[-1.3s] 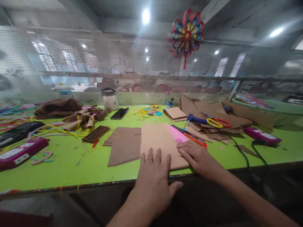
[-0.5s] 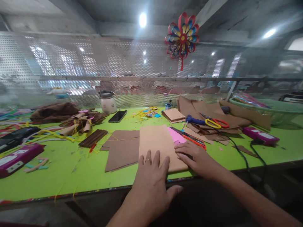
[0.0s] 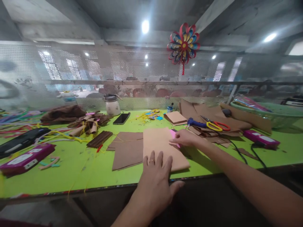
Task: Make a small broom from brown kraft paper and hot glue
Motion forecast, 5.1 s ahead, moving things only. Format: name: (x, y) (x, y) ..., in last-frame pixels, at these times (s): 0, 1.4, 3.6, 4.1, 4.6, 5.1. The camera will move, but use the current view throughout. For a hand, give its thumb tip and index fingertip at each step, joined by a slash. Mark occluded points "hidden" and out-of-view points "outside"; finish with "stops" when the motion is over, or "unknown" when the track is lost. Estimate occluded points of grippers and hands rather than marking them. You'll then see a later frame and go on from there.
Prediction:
tan kraft paper sheet: (161, 146) (153, 135) (153, 137) (156, 144) stops
left hand: (182, 182)/(173, 158) (146, 134)/(145, 133) (145, 133)/(144, 141) (145, 143)/(143, 143) (145, 145)/(142, 138) (158, 152)/(157, 156)
right hand: (172, 142)/(179, 147) (164, 131)/(166, 130) (163, 134)/(169, 137) (165, 142)/(172, 144) (165, 145)/(172, 146) (166, 145)/(171, 144)

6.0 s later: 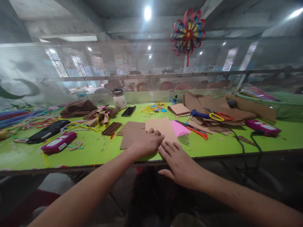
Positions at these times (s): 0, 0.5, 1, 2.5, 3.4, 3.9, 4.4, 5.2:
left hand: (160, 144)/(162, 141) (163, 147)/(164, 146) (162, 163)/(163, 153) (157, 159)/(154, 158) (176, 171)/(173, 150) (189, 170)/(178, 148) (186, 172)/(178, 148) (185, 169)/(179, 148)
right hand: (159, 172)/(158, 147) (158, 176)/(157, 151) (164, 171)/(159, 150) (183, 164)/(176, 151) (186, 132)/(184, 132) (170, 125)/(172, 129) (172, 125)/(171, 127) (178, 145)/(173, 140)

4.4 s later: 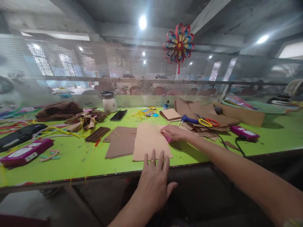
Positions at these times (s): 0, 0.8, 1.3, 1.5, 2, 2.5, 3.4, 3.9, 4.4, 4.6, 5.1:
tan kraft paper sheet: (151, 141) (151, 141) (152, 135) (152, 136) (152, 136) (153, 139) (153, 143) (152, 144) (153, 144) stops
red and black utility knife: (184, 136) (184, 136) (183, 134) (181, 133) (173, 134) (187, 150) (189, 156) stops
left hand: (177, 183)/(169, 157) (176, 179)/(170, 156) (162, 150)/(158, 153) (163, 145)/(159, 145) (163, 144)/(159, 146) (159, 141)/(158, 144) (162, 144)/(158, 137) (162, 143)/(155, 136) unknown
right hand: (163, 131)/(163, 134) (169, 154)/(164, 148) (181, 133)/(182, 133) (180, 135)/(182, 135) (178, 137)/(178, 137) (189, 153)/(183, 150) (195, 159)/(187, 157) stops

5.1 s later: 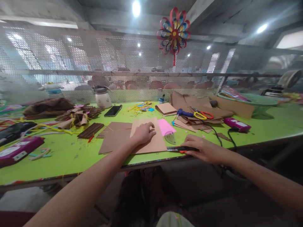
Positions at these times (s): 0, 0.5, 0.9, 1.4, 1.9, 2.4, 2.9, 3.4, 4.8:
tan kraft paper sheet: (150, 138) (150, 138) (150, 138) (150, 138) (150, 138) (150, 136) (150, 136) (149, 136) (160, 142)
red and black utility knife: (183, 149) (183, 149) (186, 152) (180, 153) (167, 154) (161, 156) (154, 158) (146, 158) hidden
left hand: (155, 132)/(153, 129) (156, 131)/(156, 131) (157, 131)/(155, 131) (157, 132)/(155, 131) (156, 132)/(155, 131) (156, 132)/(155, 131) (155, 132)/(155, 131) (154, 131)/(154, 131) (141, 119)/(139, 122)
right hand: (187, 152)/(181, 150) (185, 152)/(180, 150) (190, 155)/(184, 153) (185, 157)/(180, 156) (170, 157)/(169, 157) (166, 159)/(163, 158) (157, 161)/(150, 157) (148, 160)/(149, 160) (160, 127)/(159, 129)

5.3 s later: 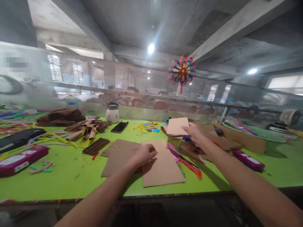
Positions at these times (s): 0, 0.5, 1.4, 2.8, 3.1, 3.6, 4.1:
tan kraft paper sheet: (162, 165) (163, 165) (162, 165) (162, 163) (156, 156) (150, 137) (155, 135)
tan kraft paper piece: (178, 126) (169, 131) hidden (175, 132) stops
left hand: (158, 153)/(156, 154) (159, 161)/(159, 162) (160, 160)/(159, 161) (150, 145)/(143, 135) (143, 137)/(137, 130) (140, 131)/(141, 127) (143, 127)/(149, 127)
right hand: (180, 125)/(180, 123) (171, 132)/(172, 129) unknown

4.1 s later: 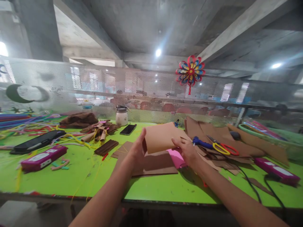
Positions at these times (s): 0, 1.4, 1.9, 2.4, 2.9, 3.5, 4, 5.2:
tan kraft paper sheet: (161, 137) (161, 139) (168, 154) (169, 153) (166, 144) (166, 161) (163, 173) (165, 172)
left hand: (149, 129)/(155, 129) (157, 136)/(153, 132) (162, 146)/(160, 141) (162, 142)/(158, 136) (167, 145)/(165, 145) (149, 129)/(146, 138) (158, 161)/(158, 164) (160, 167)/(157, 171)
right hand: (173, 139)/(172, 141) (172, 143)/(168, 141) (176, 134)/(175, 133) (173, 141)/(173, 145) (175, 137)/(173, 140) (168, 148)/(170, 153) (159, 159)/(163, 163) (156, 222)/(156, 180)

